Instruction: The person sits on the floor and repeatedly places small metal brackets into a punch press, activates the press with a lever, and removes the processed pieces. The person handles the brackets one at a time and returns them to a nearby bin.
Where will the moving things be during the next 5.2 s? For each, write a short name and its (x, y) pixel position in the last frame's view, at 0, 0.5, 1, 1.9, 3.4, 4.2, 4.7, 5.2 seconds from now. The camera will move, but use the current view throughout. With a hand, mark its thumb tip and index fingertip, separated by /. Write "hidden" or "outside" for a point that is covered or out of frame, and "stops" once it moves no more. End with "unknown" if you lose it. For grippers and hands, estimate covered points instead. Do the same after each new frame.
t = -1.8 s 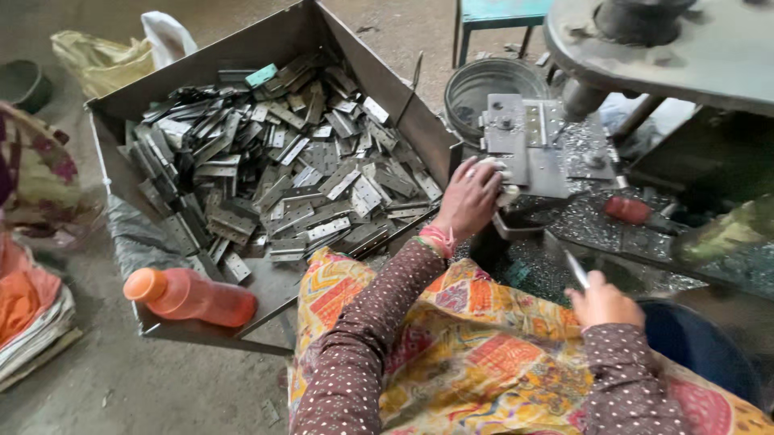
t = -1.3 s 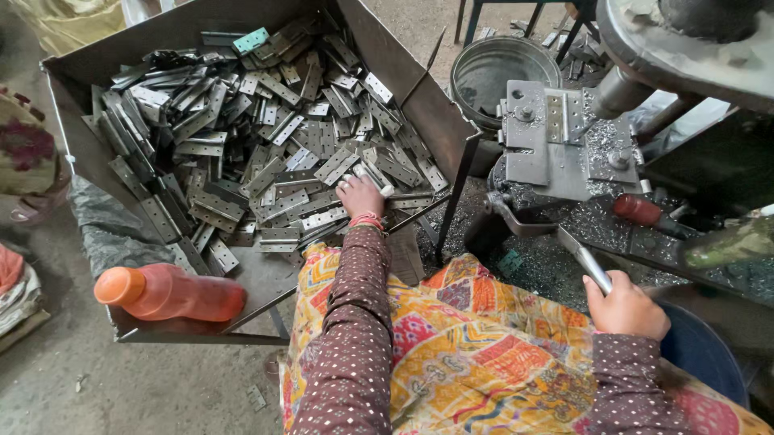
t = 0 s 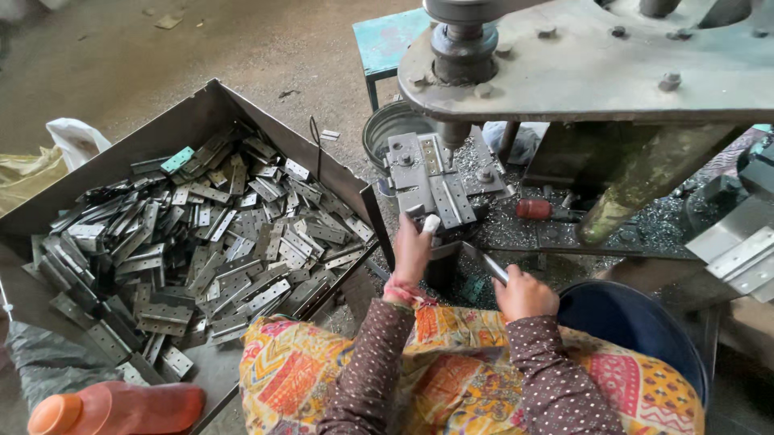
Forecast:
steel hinge bracket: (450, 201) (445, 189) (441, 182) (442, 180) (433, 157) (441, 183) (426, 196) (444, 188)
left hand: (432, 222)/(418, 214) (448, 210)/(443, 198) (450, 206)/(442, 203) (444, 201)/(441, 200) (438, 187)/(436, 187) (443, 191)/(440, 190) (443, 216)/(419, 192) (447, 210)/(440, 206)
right hand: (497, 278)/(512, 278) (497, 280)/(514, 278) (493, 333)/(515, 292) (496, 318)/(516, 293) (501, 311)/(516, 285) (495, 276)/(510, 272) stops

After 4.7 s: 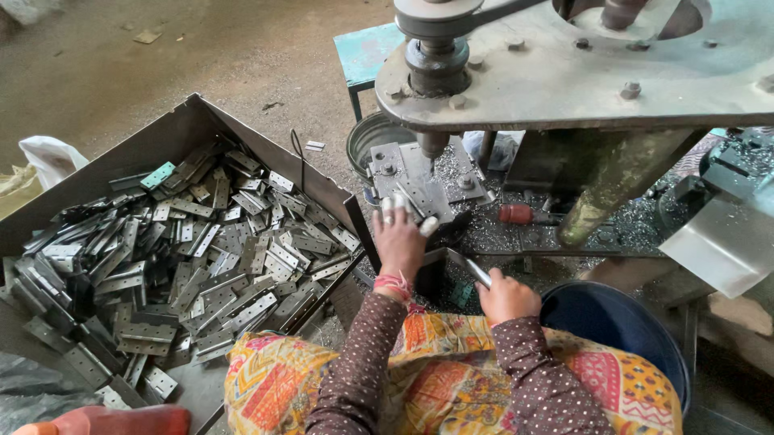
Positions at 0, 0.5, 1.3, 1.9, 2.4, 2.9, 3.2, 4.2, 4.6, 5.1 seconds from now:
metal press lever: (473, 268) (472, 269) (471, 282) (473, 285) (473, 264) (472, 263) (472, 285) (467, 271) stops
steel hinge bracket: (411, 203) (430, 194) (428, 191) (427, 184) (423, 170) (420, 164) (417, 161) stops
steel hinge bracket: hidden hidden hidden hidden hidden hidden hidden (264, 253) (391, 204) (426, 209)
left hand: (429, 223)/(404, 199) (432, 217)/(426, 213) (430, 218)/(424, 215) (432, 205)/(426, 202) (427, 198)/(422, 193) (427, 203)/(426, 204) (423, 200)/(420, 196) (264, 263)/(271, 249) (389, 218)/(406, 204) (433, 235)/(415, 197)
right hand: (481, 284)/(495, 282) (483, 286)/(497, 282) (481, 336)/(496, 288) (486, 337)/(499, 292) (486, 318)/(504, 288) (484, 316)/(502, 284) (481, 338)/(499, 297) (473, 287)/(490, 284) stops

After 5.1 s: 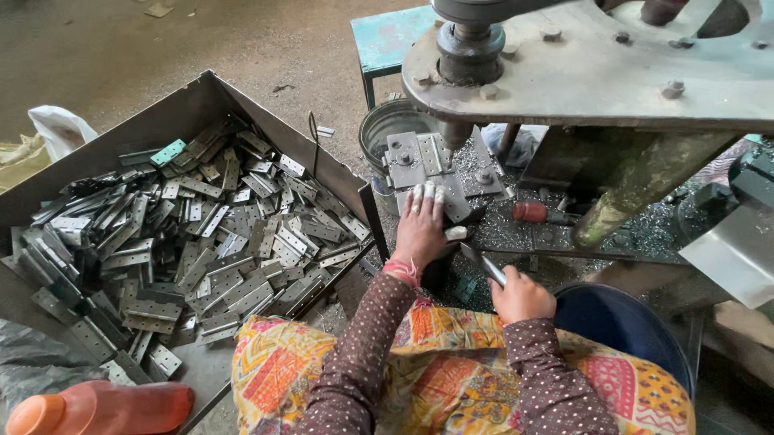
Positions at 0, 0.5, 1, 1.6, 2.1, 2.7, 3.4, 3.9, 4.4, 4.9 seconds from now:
metal press lever: (485, 263) (487, 262) (486, 280) (487, 277) (485, 280) (487, 276) (483, 275) (485, 281) (487, 264) (486, 263)
steel hinge bracket: (435, 153) (436, 150) (436, 145) (438, 140) (433, 138) hidden hidden hidden hidden hidden
steel hinge bracket: (449, 199) (446, 188) (445, 181) (447, 176) (444, 172) (442, 158) (433, 156) (439, 154) (443, 184) (447, 187)
left hand: (454, 227)/(437, 186) (449, 215)/(444, 199) (446, 210)/(441, 202) (449, 209)/(444, 195) (454, 202)/(442, 200) (447, 196)/(441, 190) (438, 185)/(435, 184) (441, 194)/(439, 196) (455, 221)/(448, 219) (453, 197)/(449, 196)
right hand: (494, 279)/(507, 280) (496, 280)/(511, 277) (490, 332)/(512, 295) (489, 329)/(508, 311) (487, 328)/(507, 312) (490, 339)/(512, 291) (487, 328)/(506, 291) (487, 335)/(505, 306) (493, 278)/(509, 274) (492, 276)/(508, 277)

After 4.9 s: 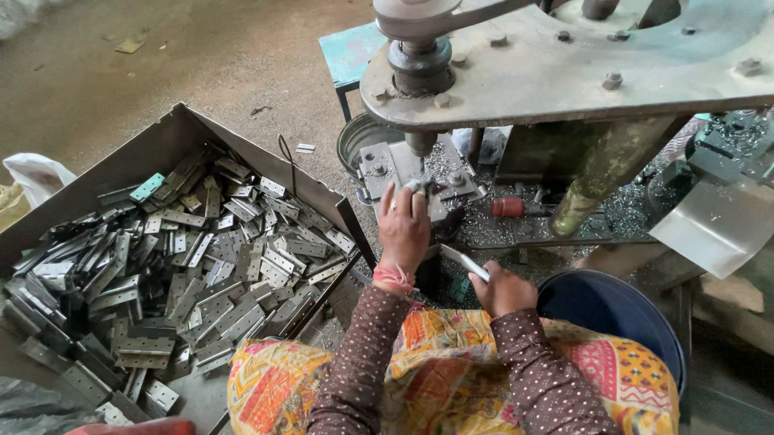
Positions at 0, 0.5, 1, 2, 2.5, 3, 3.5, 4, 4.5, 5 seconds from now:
metal press lever: (466, 261) (466, 261) (469, 264) (470, 268) (470, 273) (466, 279) (467, 260) stops
steel hinge bracket: (418, 191) (402, 196) (421, 188) (418, 179) (411, 165) (403, 159) stops
left hand: (424, 200)/(420, 200) (420, 217)/(393, 201) (423, 218)/(421, 215) (423, 207)/(421, 213) (419, 200)/(419, 206) (418, 203)/(416, 204) (274, 255)/(265, 243) (305, 277)/(284, 261) (313, 273)/(283, 259) (315, 277)/(295, 253)
right hand: (472, 274)/(488, 273) (473, 274)/(488, 272) (480, 304)/(495, 289) (483, 314)/(500, 288) (483, 321)/(496, 289) (479, 334)/(494, 289) (474, 268)/(491, 273) stops

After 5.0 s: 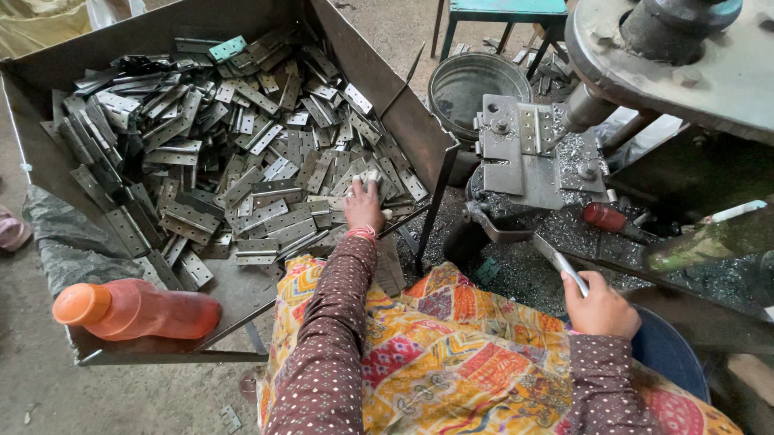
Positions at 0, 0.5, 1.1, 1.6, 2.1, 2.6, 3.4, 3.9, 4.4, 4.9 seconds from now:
metal press lever: (560, 261) (562, 258) (558, 257) (556, 257) (545, 260) (548, 259) (540, 275) (541, 273) (558, 256) (558, 257)
steel hinge bracket: (364, 185) (364, 183) (465, 130) (538, 182) (537, 164) (537, 162) (534, 138) (538, 128) (537, 146) (542, 171)
left hand: (380, 215)/(368, 183) (368, 196)/(367, 193) (465, 151)/(460, 133) (535, 214)/(528, 186) (531, 194)/(531, 175) (532, 195)/(525, 192) (530, 174)/(524, 170) (535, 166)/(528, 163) (530, 189)/(526, 187) (540, 191)/(543, 180)
right hand: (568, 273)/(583, 278) (570, 270)/(584, 276) (566, 269)/(578, 278) (565, 268)/(577, 275) (555, 302)/(571, 289) (552, 308)/(572, 289) (534, 330)/(562, 293) (538, 326)/(564, 297) (563, 273)/(579, 274) (561, 271)/(582, 274)

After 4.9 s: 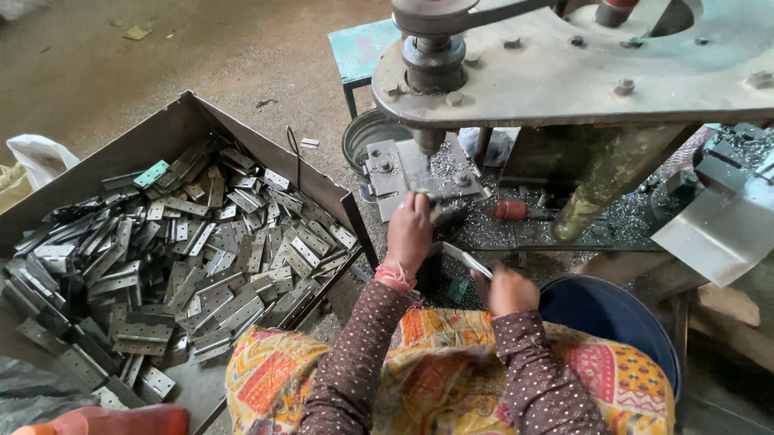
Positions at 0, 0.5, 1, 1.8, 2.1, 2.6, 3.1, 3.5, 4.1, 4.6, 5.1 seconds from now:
metal press lever: (468, 260) (469, 258) (468, 262) (469, 281) (469, 269) (470, 276) (469, 278) (469, 265) (465, 265) stops
steel hinge bracket: (422, 193) (403, 191) (424, 191) (421, 179) (422, 180) (417, 166) (413, 156) (413, 161) stops
steel hinge bracket: hidden hidden hidden hidden hidden hidden hidden hidden (289, 250) (389, 194) (419, 197)
left hand: (425, 209)/(425, 200) (394, 206)/(391, 180) (427, 213)/(423, 194) (425, 201)/(419, 195) (426, 209)/(421, 201) (423, 200)/(419, 198) (423, 202)/(421, 200) (328, 231)/(297, 217) (295, 254)/(295, 252) (399, 226)/(403, 202) (427, 226)/(421, 211)
right hand: (473, 270)/(493, 268) (475, 268)/(489, 271) (476, 280)/(491, 276) (481, 332)/(494, 290) (481, 312)/(499, 289) (480, 327)/(499, 288) (482, 331)/(496, 300) (475, 282)/(495, 284) (472, 280)/(491, 283) stops

